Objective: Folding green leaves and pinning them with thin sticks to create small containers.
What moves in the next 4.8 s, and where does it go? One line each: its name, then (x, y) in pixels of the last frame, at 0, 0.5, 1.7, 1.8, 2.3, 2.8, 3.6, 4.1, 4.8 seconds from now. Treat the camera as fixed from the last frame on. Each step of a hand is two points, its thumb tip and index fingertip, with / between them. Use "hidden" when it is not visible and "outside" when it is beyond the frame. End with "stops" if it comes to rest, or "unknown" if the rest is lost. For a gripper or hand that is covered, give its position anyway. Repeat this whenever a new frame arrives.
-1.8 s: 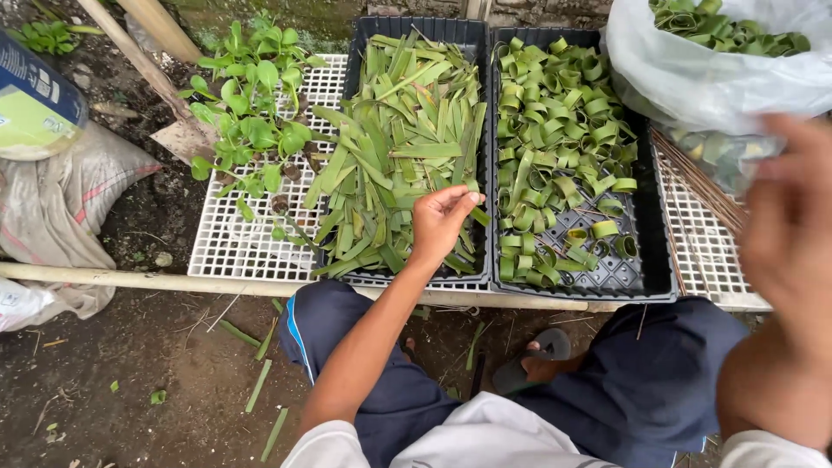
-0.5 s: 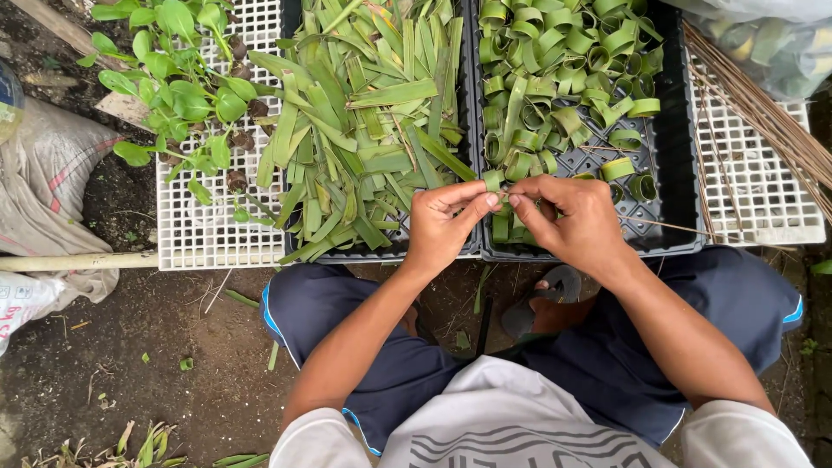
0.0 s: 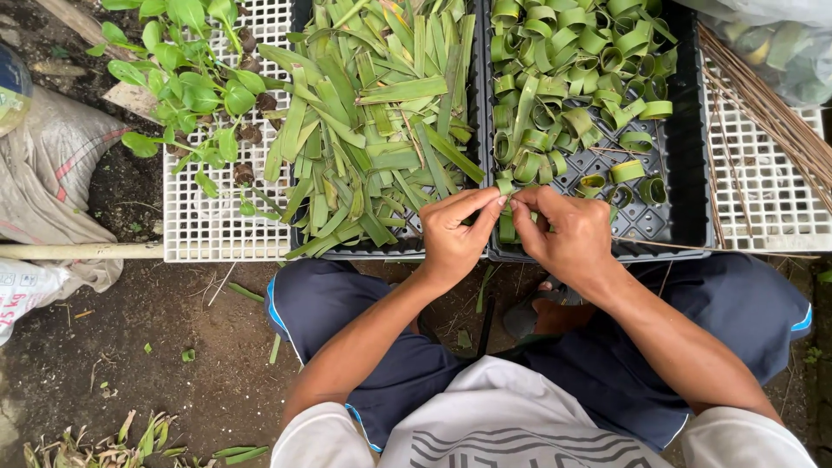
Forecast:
small rolled green leaf ring: (506, 187) (507, 184) (512, 191) (511, 193) (512, 200) (515, 202) (510, 193) (505, 186) hidden
thin brown pinning stick: (650, 243) (649, 244) (660, 210) (659, 211) (657, 204) (657, 216) (658, 226) (663, 251) (702, 240)
left hand: (498, 197)/(505, 190) (497, 194)/(508, 190) (506, 203)/(508, 192) (506, 204)/(507, 196) (506, 210)/(514, 202) (503, 215)/(514, 198) (508, 207)/(506, 199) (499, 199)/(503, 200) (488, 169)/(492, 160)
right hand: (521, 201)/(519, 203) (519, 198)/(513, 201) (523, 200)/(517, 198) (522, 201)/(516, 199) (520, 203)/(515, 206) (522, 209)/(528, 211) (528, 205)/(523, 203) (534, 210)/(521, 199) (574, 187)/(568, 180)

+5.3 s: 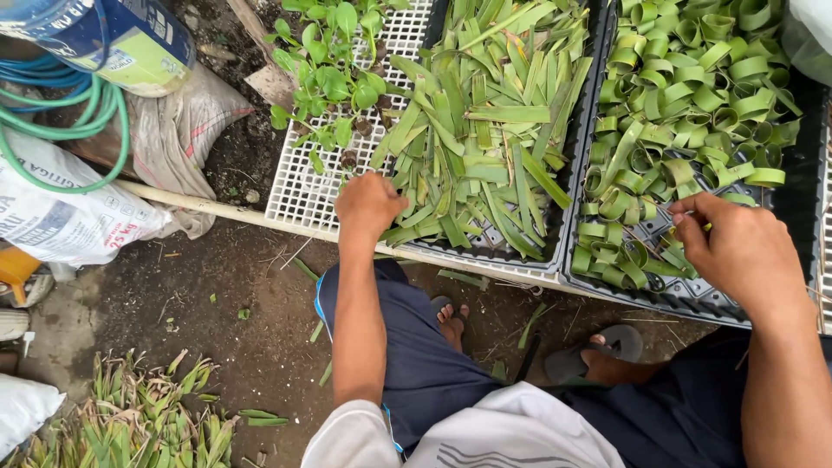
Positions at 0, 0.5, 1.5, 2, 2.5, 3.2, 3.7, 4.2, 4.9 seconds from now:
thin brown pinning stick: (673, 224) (696, 220) (737, 209) stops
long flat green leaf strip: (546, 179) (546, 179) (606, 199) (581, 237) (561, 221) (576, 257) (596, 225) (621, 221) (680, 148)
left hand: (412, 199)/(396, 210) (383, 182)/(387, 172) (583, 249)/(580, 236) (581, 234)/(584, 216) (561, 204)/(559, 197) (586, 250)/(590, 244) (651, 367)/(679, 362) (581, 290)/(603, 277) (517, 157)/(527, 149)
right hand: (686, 222)/(679, 214) (707, 221)/(698, 214) (609, 207)/(612, 200) (584, 243)/(605, 226) (576, 252)/(587, 214) (589, 233)/(586, 227) (610, 217)/(613, 223) (633, 202)/(637, 210) (698, 184)/(793, 140)

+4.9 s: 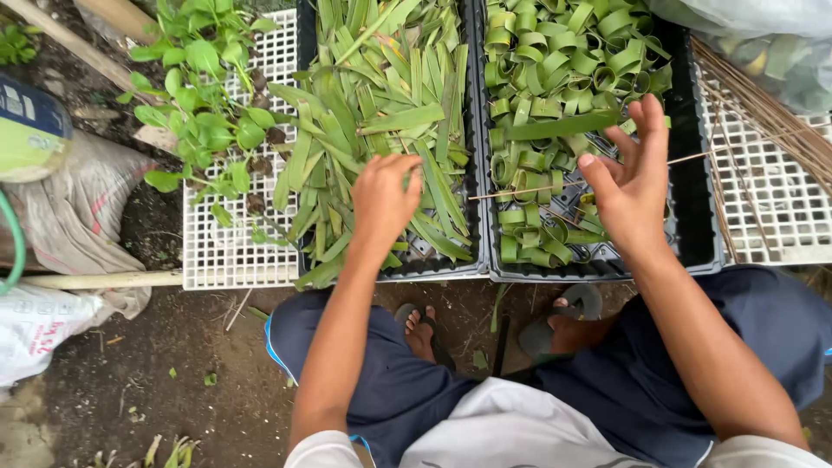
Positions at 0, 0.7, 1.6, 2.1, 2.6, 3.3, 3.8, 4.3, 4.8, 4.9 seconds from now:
long flat green leaf strip: (562, 126) (550, 145) stops
short green leaf strip: hidden hidden hidden hidden (442, 171) (482, 218) (501, 222) (507, 229) (501, 225) (499, 225)
left hand: (415, 170)/(422, 159) (436, 162)/(432, 160) (436, 213)/(421, 223) (373, 181)/(366, 167) (452, 201)/(453, 202) (473, 200)/(480, 186) (487, 211)/(493, 203) (495, 221)/(506, 219) (485, 217)/(495, 219) (485, 218)/(494, 220)
right hand: (583, 161)/(652, 101) (565, 189)/(591, 134) (545, 205)/(546, 172) (546, 206)/(545, 173) (518, 226)/(511, 206) (501, 227)/(492, 225) (505, 232)/(516, 196) (510, 232)/(515, 194) (518, 216)/(520, 195) (512, 225)/(518, 199)

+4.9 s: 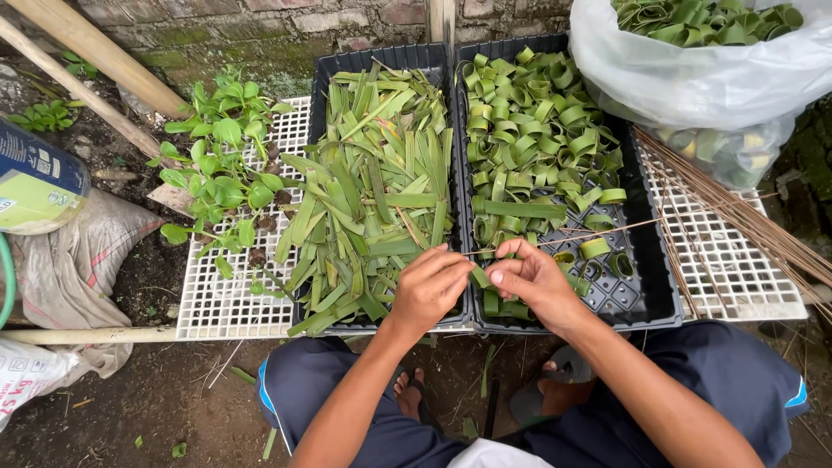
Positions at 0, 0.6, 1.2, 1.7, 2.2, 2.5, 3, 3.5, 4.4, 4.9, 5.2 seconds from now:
thin brown pinning stick: (602, 231) (602, 231) (602, 231) (602, 231) (602, 231) (599, 234) (631, 260) (626, 290) (626, 311) stops
short green leaf strip: (480, 277) (484, 268) (480, 267) (478, 267) (474, 259) (439, 238) (449, 247) (471, 260) (481, 265) (487, 271) (488, 274)
left hand: (467, 270)/(475, 271) (475, 271)/(478, 264) (479, 269)/(480, 265) (478, 267)/(478, 267) (478, 268)/(479, 266) (446, 248)/(450, 246) (452, 257)/(458, 251) (475, 273)/(480, 266) (473, 276)/(477, 265) (477, 279)/(485, 274) (478, 282)/(489, 277)
right hand: (492, 277)/(497, 255) (486, 284)/(493, 262) (483, 287)/(486, 263) (481, 286)/(493, 263) (484, 276)/(493, 258) (517, 239)/(515, 232) (500, 253)/(493, 250) (492, 274)/(487, 271) (494, 277)/(491, 279) stops

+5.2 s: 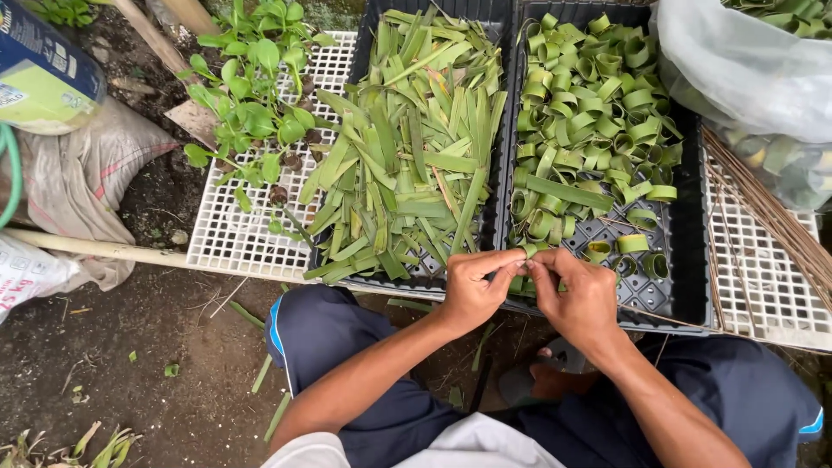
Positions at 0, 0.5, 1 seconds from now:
thin brown pinning stick: (660, 317) (684, 310) (683, 309)
left hand: (517, 258)/(532, 255) (518, 251)/(530, 233) (522, 253)/(527, 241)
right hand: (536, 262)/(534, 265) (541, 251)/(540, 258) (539, 254)/(537, 247)

